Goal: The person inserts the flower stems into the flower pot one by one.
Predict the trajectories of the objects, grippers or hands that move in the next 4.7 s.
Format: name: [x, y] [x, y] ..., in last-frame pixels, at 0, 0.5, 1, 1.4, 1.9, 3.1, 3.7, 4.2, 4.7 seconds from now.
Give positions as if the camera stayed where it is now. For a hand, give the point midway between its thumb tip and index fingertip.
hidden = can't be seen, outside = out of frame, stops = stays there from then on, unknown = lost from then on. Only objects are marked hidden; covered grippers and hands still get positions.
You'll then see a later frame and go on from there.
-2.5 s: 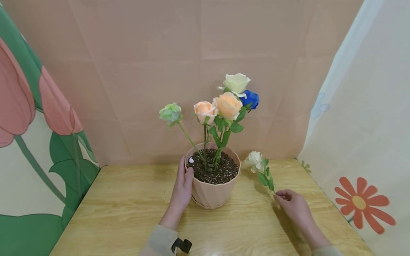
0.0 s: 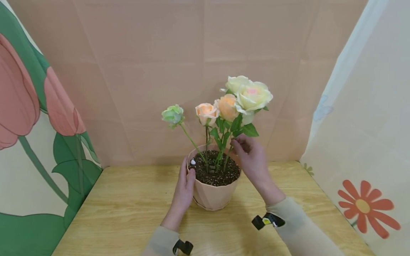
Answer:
cream rose with pink center: [247, 116] [241, 119] [239, 124] [240, 124] [236, 127] [238, 125] [248, 125] stops
right hand: [239, 143] [236, 145] [234, 149] [235, 149] [233, 150] [234, 150] [236, 152] stops

